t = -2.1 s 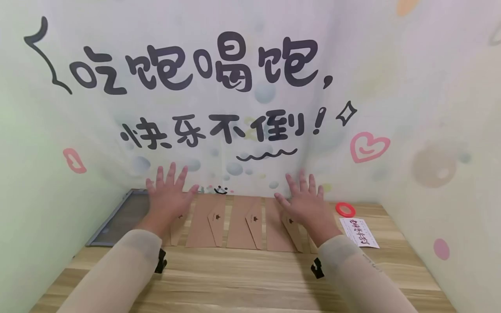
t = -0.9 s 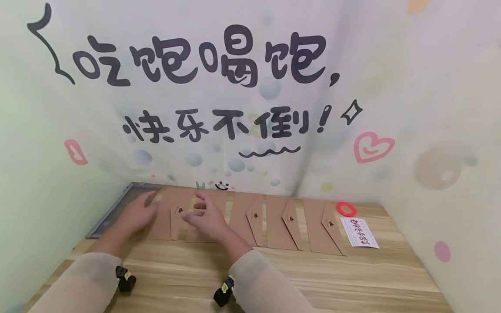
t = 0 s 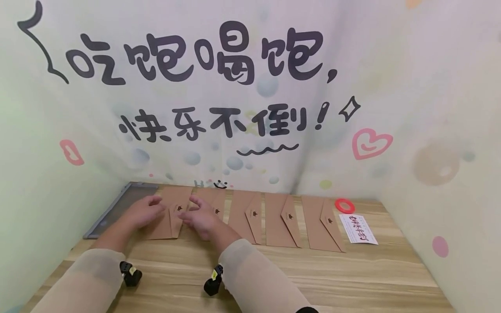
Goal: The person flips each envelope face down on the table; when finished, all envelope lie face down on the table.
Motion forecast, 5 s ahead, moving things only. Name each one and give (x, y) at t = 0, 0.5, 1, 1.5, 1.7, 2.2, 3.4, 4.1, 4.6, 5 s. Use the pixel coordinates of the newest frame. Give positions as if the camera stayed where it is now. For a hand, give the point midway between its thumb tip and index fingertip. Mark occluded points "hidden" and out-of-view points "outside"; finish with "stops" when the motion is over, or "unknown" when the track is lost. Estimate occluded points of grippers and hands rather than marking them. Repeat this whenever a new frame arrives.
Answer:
left hand: (163, 201) (178, 198) (183, 194) (167, 191) (159, 195) (156, 207) (200, 197) (203, 201) (214, 204) (218, 203)
right hand: (182, 205) (179, 208) (172, 201) (177, 201) (179, 203) (180, 205) (231, 200) (231, 204) (221, 207) (216, 208)

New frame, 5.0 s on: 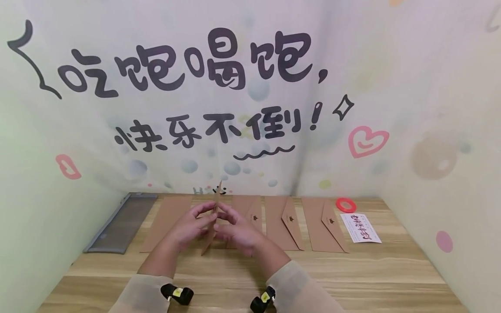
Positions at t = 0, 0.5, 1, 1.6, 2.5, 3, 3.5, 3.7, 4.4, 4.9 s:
left hand: (217, 208) (209, 203) (194, 209) (196, 211) (234, 206) (235, 212) (237, 214) (237, 215) (250, 215) (253, 211)
right hand: (214, 213) (215, 214) (221, 214) (223, 212) (269, 206) (267, 215) (268, 215) (269, 214) (255, 218) (253, 219)

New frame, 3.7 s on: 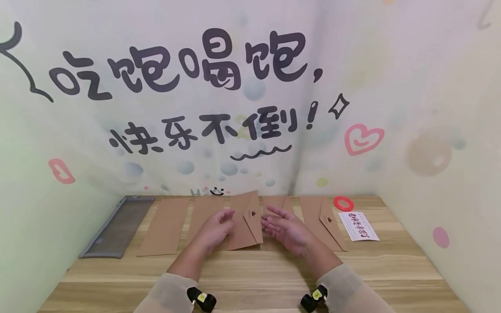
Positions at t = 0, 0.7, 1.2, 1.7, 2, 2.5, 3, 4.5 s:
left hand: (235, 215) (248, 216) (251, 211) (241, 210) (237, 213) (231, 214) (237, 209) (280, 213)
right hand: (267, 214) (253, 218) (250, 220) (255, 218) (259, 216) (261, 216) (265, 212) (306, 210)

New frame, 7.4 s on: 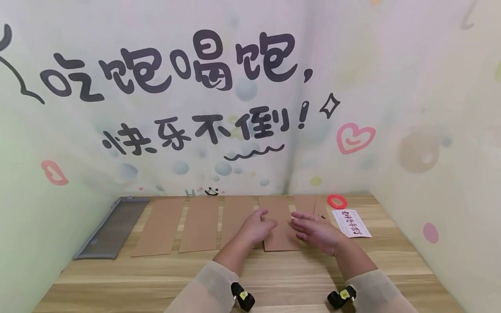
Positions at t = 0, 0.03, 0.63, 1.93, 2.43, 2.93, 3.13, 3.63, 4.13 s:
left hand: (272, 215) (273, 215) (291, 215) (314, 218) (318, 215) (321, 209) (320, 209) (313, 208) (305, 212)
right hand: (293, 217) (293, 217) (313, 205) (330, 204) (321, 202) (315, 202) (313, 203) (310, 207) (318, 209)

